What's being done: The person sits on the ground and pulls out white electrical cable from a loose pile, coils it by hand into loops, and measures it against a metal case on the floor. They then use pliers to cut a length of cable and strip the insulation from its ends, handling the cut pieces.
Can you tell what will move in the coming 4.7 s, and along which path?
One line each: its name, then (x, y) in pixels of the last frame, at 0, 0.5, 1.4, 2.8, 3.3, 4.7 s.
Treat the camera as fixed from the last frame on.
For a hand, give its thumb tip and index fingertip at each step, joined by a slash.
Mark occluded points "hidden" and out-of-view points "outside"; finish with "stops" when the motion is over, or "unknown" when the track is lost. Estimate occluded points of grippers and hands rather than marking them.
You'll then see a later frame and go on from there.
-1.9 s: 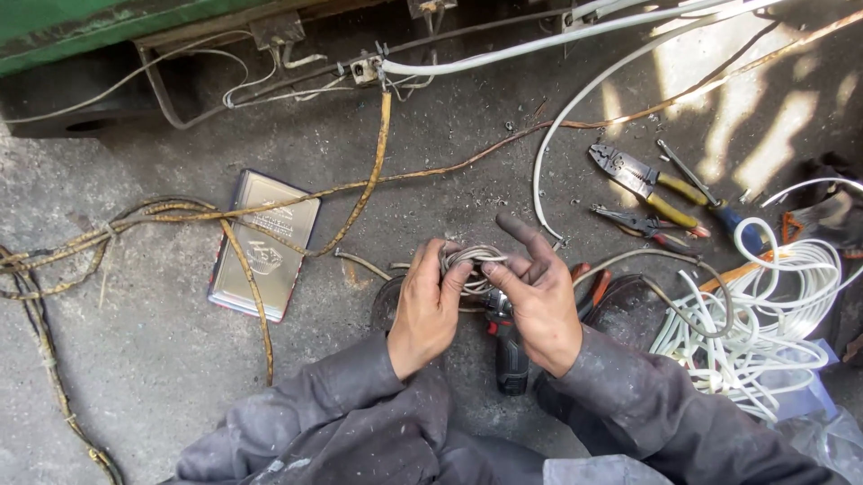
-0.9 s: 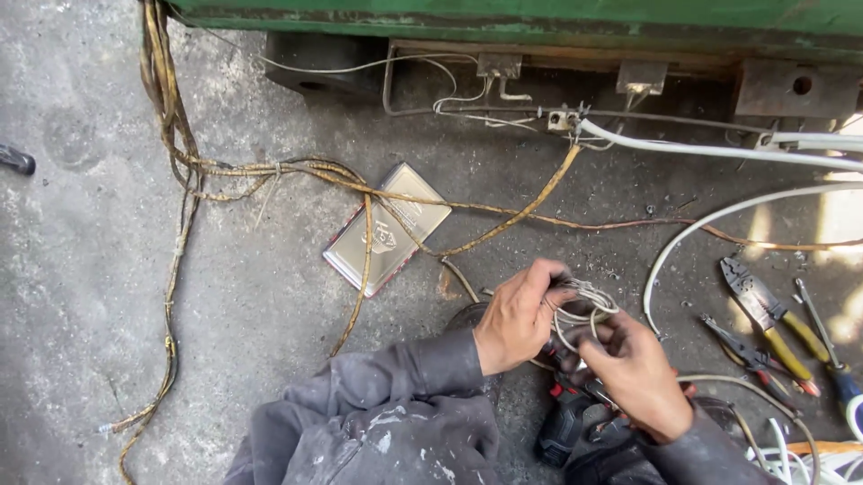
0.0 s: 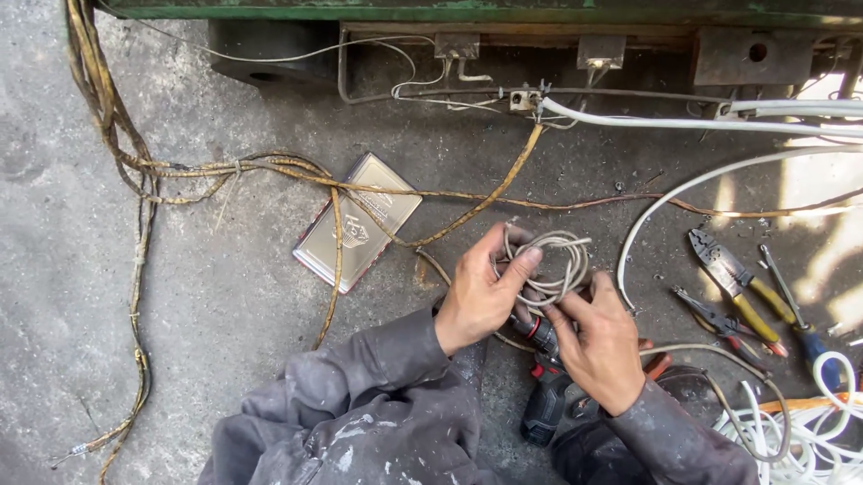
coil of thin grey wire: (550, 267) (558, 275) (569, 271) (590, 322) (619, 294) (559, 316)
left hand: (532, 253)/(533, 245) (540, 270)/(529, 249) (548, 267)/(544, 250) (615, 287)/(584, 274) (532, 281)/(552, 282) (550, 318)/(552, 323)
right hand: (551, 309)/(552, 293) (559, 285)/(558, 270) (577, 285)/(568, 272) (642, 279)/(599, 280) (678, 275)/(639, 273) (588, 275)/(576, 275)

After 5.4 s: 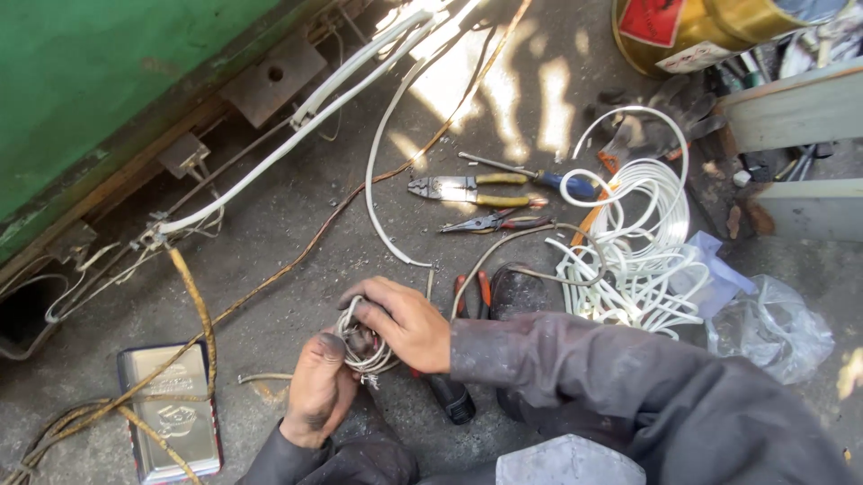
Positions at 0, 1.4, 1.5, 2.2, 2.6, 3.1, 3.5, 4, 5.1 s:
black and red cordless drill: (449, 392) (449, 392) (449, 392) (393, 369) (522, 278) (559, 263) (534, 261) (501, 294) (501, 294)
worn yellow braided cable bundle: (121, 410) (121, 410) (121, 410) (121, 410) (121, 410) (121, 410) (121, 410) (121, 410) (111, 452)
right hand: (360, 309)/(352, 303) (457, 279)/(450, 260) (424, 298)/(411, 273) (400, 377)/(380, 331) (515, 314)/(516, 260) (558, 275)/(561, 237) (521, 244)/(514, 221) (356, 386)/(345, 363) (319, 432)/(314, 416)

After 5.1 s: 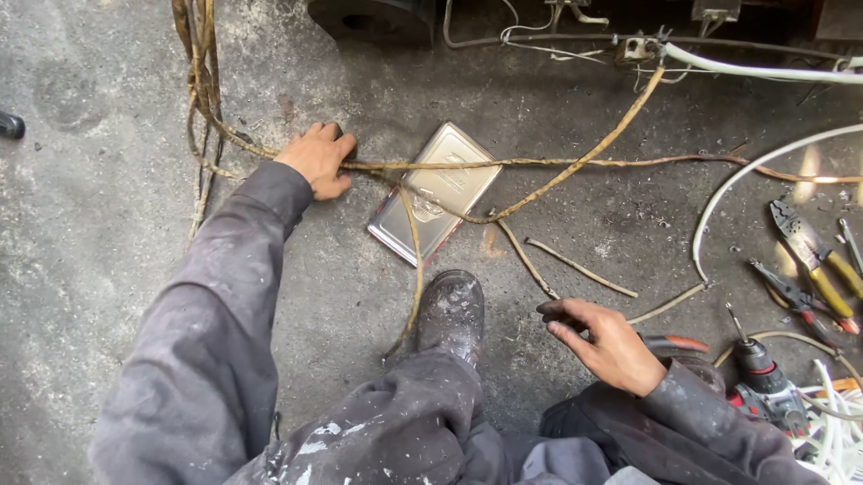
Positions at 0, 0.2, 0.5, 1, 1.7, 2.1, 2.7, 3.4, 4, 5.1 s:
worn yellow braided cable bundle: (371, 168) (364, 178) (341, 153) (297, 163) (439, 212) (409, 203) (493, 219) (495, 250) (485, 244) (499, 238)
left hand: (344, 179)/(347, 149) (339, 180)/(344, 148) (320, 166)/(312, 154) (263, 115)/(263, 115) (408, 246)/(419, 222) (572, 258)/(588, 250) (600, 347)/(597, 336) (585, 421)/(562, 417) (581, 350)/(582, 343) (614, 343)/(608, 339)
right hand: (553, 328)/(548, 311) (553, 324)/(547, 307) (552, 312)/(548, 294) (522, 327)/(511, 301) (537, 228)/(509, 228) (507, 314)/(507, 293) (633, 382)/(656, 309) (637, 453)/(655, 444) (650, 372)/(650, 337) (644, 336)/(637, 362)

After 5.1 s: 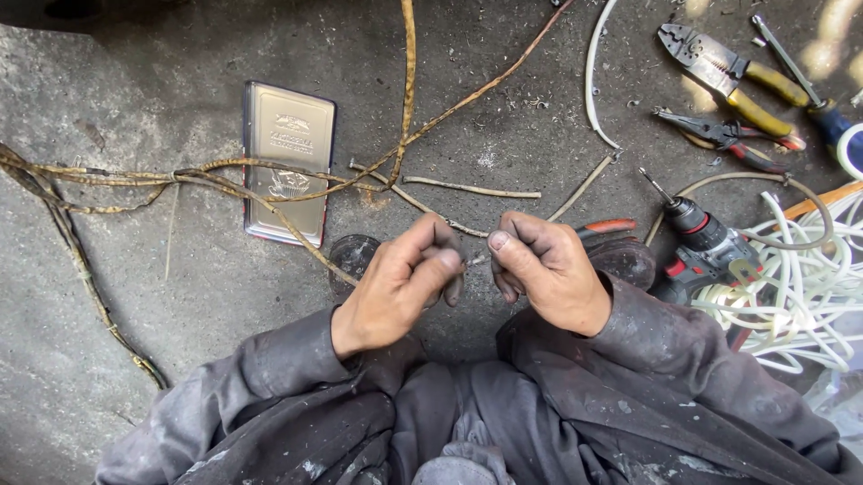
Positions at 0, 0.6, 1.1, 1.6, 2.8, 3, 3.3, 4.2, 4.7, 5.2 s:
orange-handled cutting pliers: (603, 229) (603, 229) (603, 229) (603, 229) (603, 229) (603, 229) (603, 229) (537, 307) (497, 263) (510, 261)
worn yellow braided cable bundle: (263, 205) (272, 204) (279, 207) (280, 211) (277, 213) (264, 217) (259, 222) (247, 208) (254, 208) (267, 201)
left hand: (459, 262)/(458, 258) (458, 259)/(462, 274) (464, 267)/(462, 280) (469, 269)/(478, 275) (456, 255)/(463, 252) (458, 254)/(462, 250) (498, 261)/(489, 241) (440, 225)/(446, 204) (442, 239)/(440, 222) (467, 246)/(463, 234)
right hand: (498, 239)/(507, 268) (517, 230)/(506, 251) (498, 264)/(496, 260) (515, 245)/(507, 244) (597, 222)/(599, 207) (593, 261)/(602, 231) (538, 302)/(539, 260) (525, 303)/(511, 293) (499, 296)/(486, 235) (500, 294)/(493, 243)

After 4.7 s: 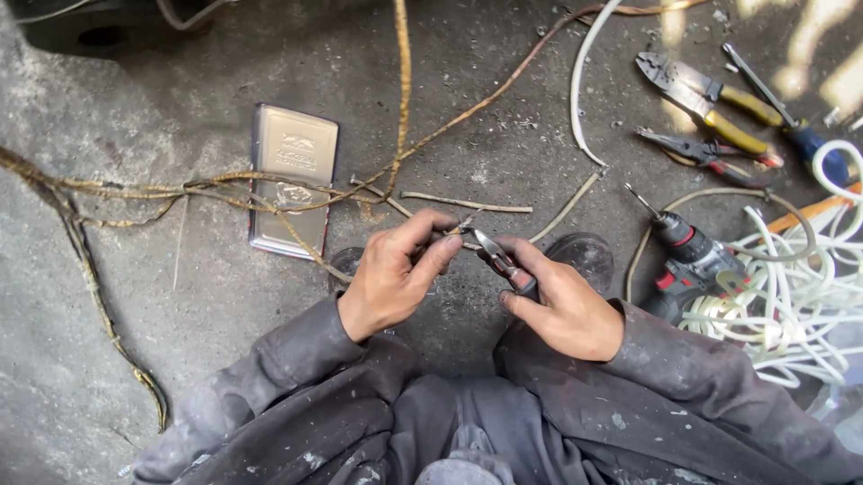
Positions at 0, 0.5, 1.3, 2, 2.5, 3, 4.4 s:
orange-handled cutting pliers: (508, 267) (516, 268) (524, 275) (525, 278) (526, 279) (519, 277) (515, 279)
worn yellow braided cable bundle: (276, 213) (290, 206) (293, 211) (299, 207) (299, 206) (295, 205) (304, 196)
left hand: (455, 245)/(452, 229) (478, 251)/(474, 240) (485, 264)/(486, 248) (488, 270)/(489, 259) (489, 271)/(490, 261) (489, 270)/(487, 255) (488, 277)/(490, 262)
right hand: (508, 302)/(495, 242) (510, 299)/(502, 250) (516, 307)/(507, 258) (519, 306)/(510, 262) (520, 311)/(504, 258) (526, 311)/(511, 243) (526, 316)/(506, 240)

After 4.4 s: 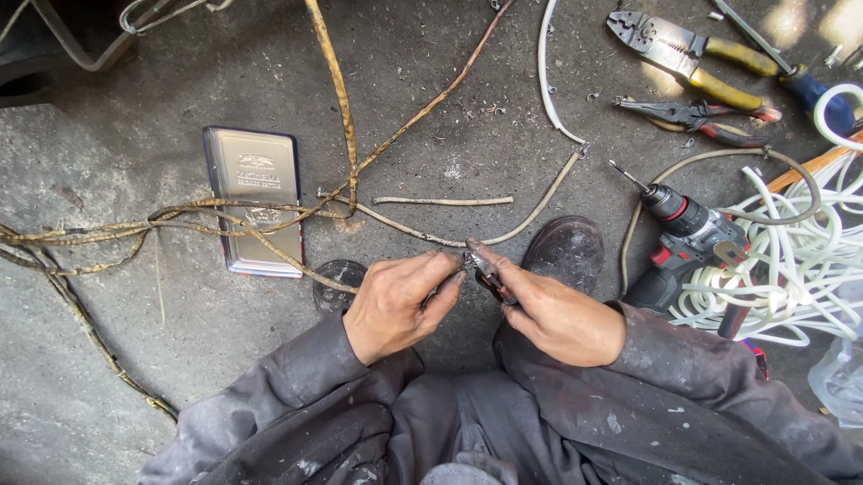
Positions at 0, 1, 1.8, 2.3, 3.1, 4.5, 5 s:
orange-handled cutting pliers: (491, 279) (462, 267) (646, 193) (627, 224) (506, 212) (471, 262) (492, 239)
worn yellow braided cable bundle: (249, 230) (341, 210) (338, 202) (278, 231) (198, 248) (223, 228) (212, 235)
left hand: (458, 284)/(456, 269) (426, 251)/(417, 245) (402, 235)/(414, 240) (415, 240)/(420, 225) (404, 248)/(410, 230) (421, 256)/(415, 250) (404, 239)/(412, 219)
right hand: (506, 314)/(477, 239) (457, 306)/(475, 270) (622, 217)/(628, 207) (617, 220)/(624, 201) (490, 255)/(487, 212) (464, 283)/(458, 228) (474, 271)/(468, 209)

